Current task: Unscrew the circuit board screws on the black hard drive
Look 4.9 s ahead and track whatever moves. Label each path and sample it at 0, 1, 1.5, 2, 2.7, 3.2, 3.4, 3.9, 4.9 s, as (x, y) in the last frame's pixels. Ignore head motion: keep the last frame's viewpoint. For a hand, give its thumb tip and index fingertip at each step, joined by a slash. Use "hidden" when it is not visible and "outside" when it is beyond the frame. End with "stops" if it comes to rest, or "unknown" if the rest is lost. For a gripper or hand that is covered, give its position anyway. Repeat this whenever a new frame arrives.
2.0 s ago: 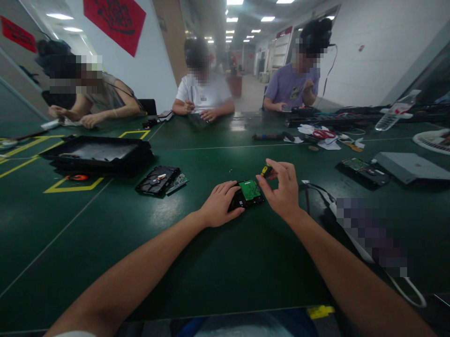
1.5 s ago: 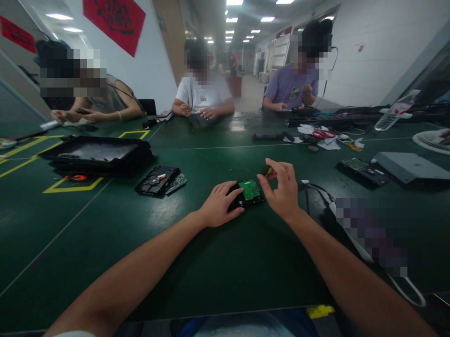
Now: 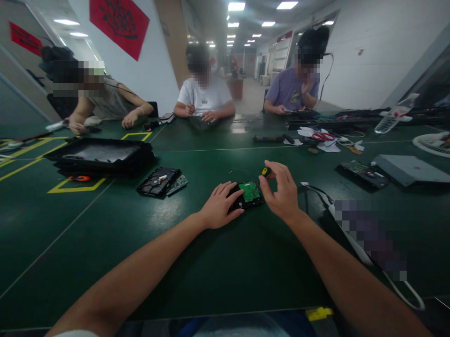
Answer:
right hand: (263, 177)/(263, 161) (262, 178)/(263, 162) (264, 177)/(265, 161) (265, 178)/(265, 160) (264, 177)/(265, 162) (265, 177)/(267, 158) (265, 178)/(266, 159) (263, 177)/(265, 162) (259, 164)/(261, 164)

